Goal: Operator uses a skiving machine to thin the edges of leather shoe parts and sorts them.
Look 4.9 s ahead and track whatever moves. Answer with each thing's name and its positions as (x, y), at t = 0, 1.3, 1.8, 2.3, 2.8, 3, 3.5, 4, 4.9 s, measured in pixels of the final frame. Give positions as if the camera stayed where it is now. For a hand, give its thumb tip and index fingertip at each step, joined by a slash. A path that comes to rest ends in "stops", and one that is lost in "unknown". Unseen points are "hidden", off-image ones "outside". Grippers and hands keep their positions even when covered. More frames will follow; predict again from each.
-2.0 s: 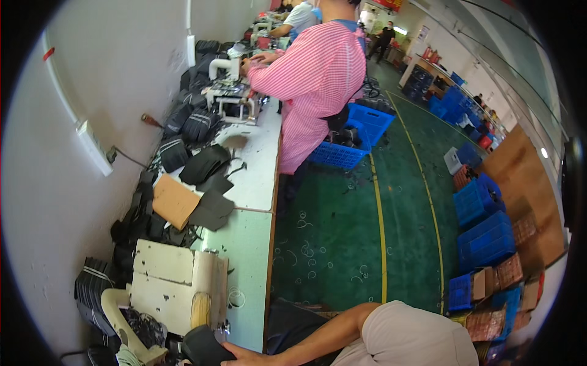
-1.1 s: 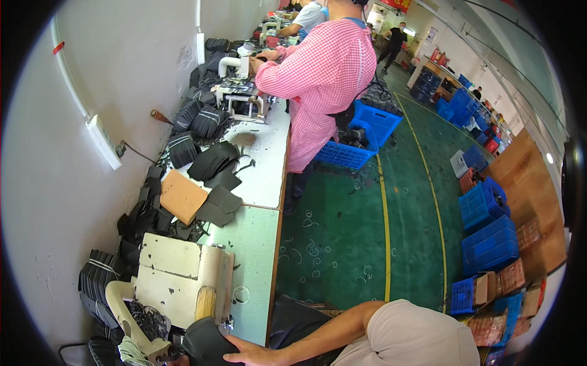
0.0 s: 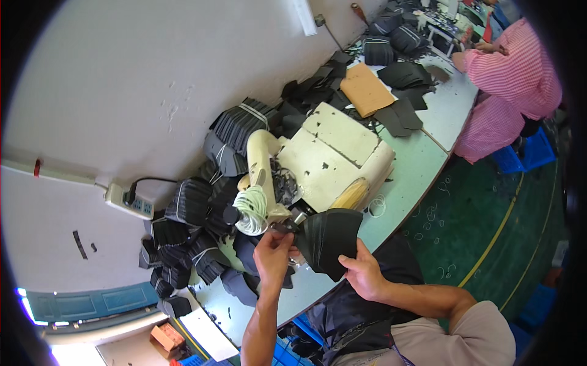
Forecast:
stack of black leather shoe parts: (328, 240) (329, 289) (316, 284) (312, 256) (317, 246) (312, 249) (321, 242) (327, 236) (325, 233)
left hand: (289, 235)/(287, 237) (309, 289)/(304, 276) (299, 272)/(299, 270) (291, 247)/(293, 252) (294, 247)/(295, 245) (290, 250)/(289, 247) (295, 245)/(291, 241) (301, 243)/(296, 239) (297, 241)/(294, 239)
right hand: (340, 258)/(337, 236) (341, 289)/(333, 272) (331, 274)/(330, 267) (327, 247)/(326, 242) (338, 241)/(336, 231) (334, 244)/(335, 233) (342, 239)/(343, 224) (352, 229)/(353, 214) (349, 230)/(352, 216)

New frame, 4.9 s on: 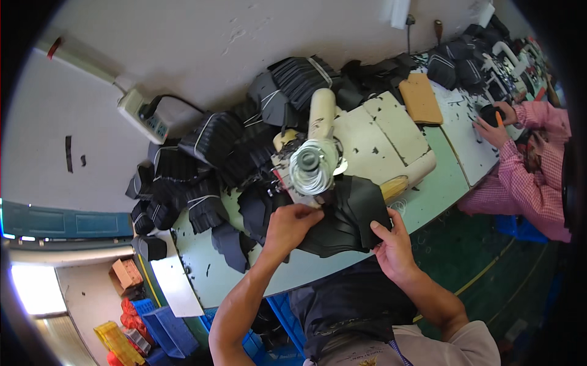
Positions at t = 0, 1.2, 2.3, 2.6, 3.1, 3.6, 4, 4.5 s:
stack of black leather shoe parts: (347, 218) (353, 213) (341, 290) (348, 317) (353, 308) (319, 254) (302, 244) (319, 223)
left hand: (316, 218)/(309, 214) (312, 226)/(307, 214) (337, 296)/(313, 262) (342, 322)/(337, 299) (343, 307)/(344, 279) (321, 242)/(314, 234) (304, 226)/(298, 227) (323, 201)/(314, 199)
right hand: (374, 222)/(377, 209) (376, 225)/(380, 210) (354, 293)/(350, 260) (355, 314)/(344, 297) (361, 301)/(355, 282) (342, 232)/(340, 225) (348, 209)/(348, 201) (378, 182)/(362, 161)

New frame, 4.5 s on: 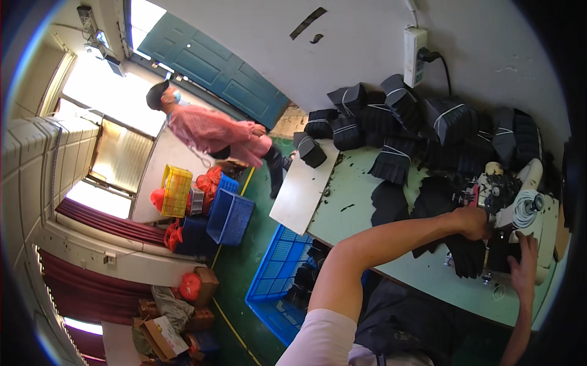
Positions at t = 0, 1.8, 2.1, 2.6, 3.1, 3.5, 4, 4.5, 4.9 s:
stack of black leather shoe parts: (466, 252) (403, 336) hidden hidden hidden (446, 272) (453, 252) (465, 257) (461, 264)
single black leather shoe part: (501, 253) (518, 224) (524, 247) (514, 227) (515, 228) (526, 249) (494, 270) (500, 257) (505, 258)
left hand: (484, 239)/(477, 232) (381, 335)/(390, 321) (390, 333)/(396, 320) (418, 324)/(438, 318) (433, 298)/(446, 286) (451, 260)/(446, 255) (465, 240)/(458, 235) (484, 238)/(475, 233) (472, 250)/(470, 245)
right hand: (515, 262)/(522, 237) (524, 228)/(529, 211) (528, 250)/(532, 239) (515, 235)/(519, 225) (514, 236)/(517, 228) (528, 255)/(531, 241) (502, 272)/(501, 262) (509, 265)/(509, 255) (516, 262)/(517, 253)

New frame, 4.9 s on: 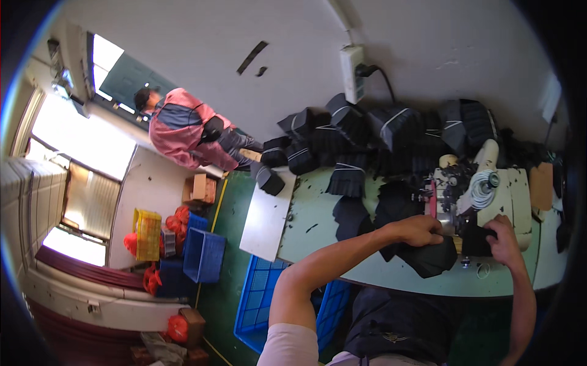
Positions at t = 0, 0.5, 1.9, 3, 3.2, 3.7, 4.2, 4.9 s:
stack of black leather shoe parts: (431, 256) (414, 280) (383, 327) (367, 342) stops
single black leather shoe part: (477, 238) (457, 281) hidden hidden hidden hidden hidden hidden
left hand: (439, 241)/(436, 237) (424, 271)/(431, 263) (203, 266)/(189, 265) (205, 264)/(191, 258) (204, 265)/(190, 259) (208, 267)/(194, 261) (210, 267)/(197, 261) (218, 265)/(205, 259)
right hand: (490, 238)/(489, 230) (467, 285)/(460, 269) (398, 324)/(389, 311) (384, 340)/(372, 325) stops

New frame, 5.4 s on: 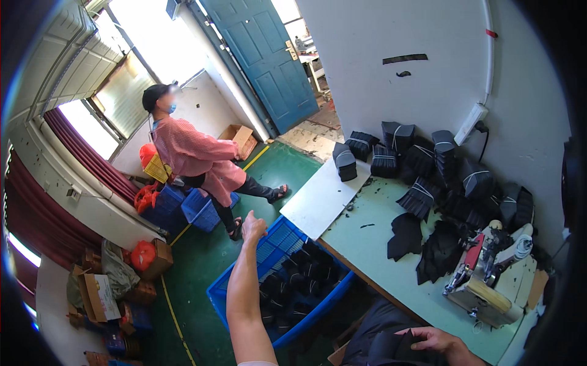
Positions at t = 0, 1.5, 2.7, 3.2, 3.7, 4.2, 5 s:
left hand: (261, 223)/(250, 210) (298, 255)/(300, 251) (308, 260)/(310, 257) (380, 306)/(386, 297) (390, 336)/(391, 332) (360, 346)/(368, 344) (382, 323)/(387, 318)

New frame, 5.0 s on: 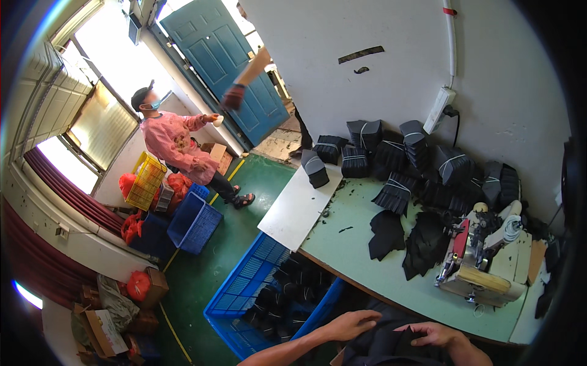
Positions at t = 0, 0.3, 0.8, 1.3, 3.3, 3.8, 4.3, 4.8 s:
stack of black leather shoe parts: (389, 343) (396, 345) (397, 345) (397, 345) (400, 347) (406, 345) (422, 321) (445, 281)
left hand: (374, 325)/(380, 318) (390, 337)/(397, 325) (391, 339)/(395, 330) (390, 338)/(392, 332) (393, 340)/(404, 327) (401, 337)/(408, 326) (416, 315)/(419, 308) (457, 270)/(452, 266)
right hand: (408, 347)/(395, 333) (409, 348)/(397, 333) (408, 348)/(395, 335) (408, 347)/(413, 340) (410, 348)/(401, 340) (419, 344)/(409, 333) (440, 322)/(441, 313) (486, 297)/(486, 286)

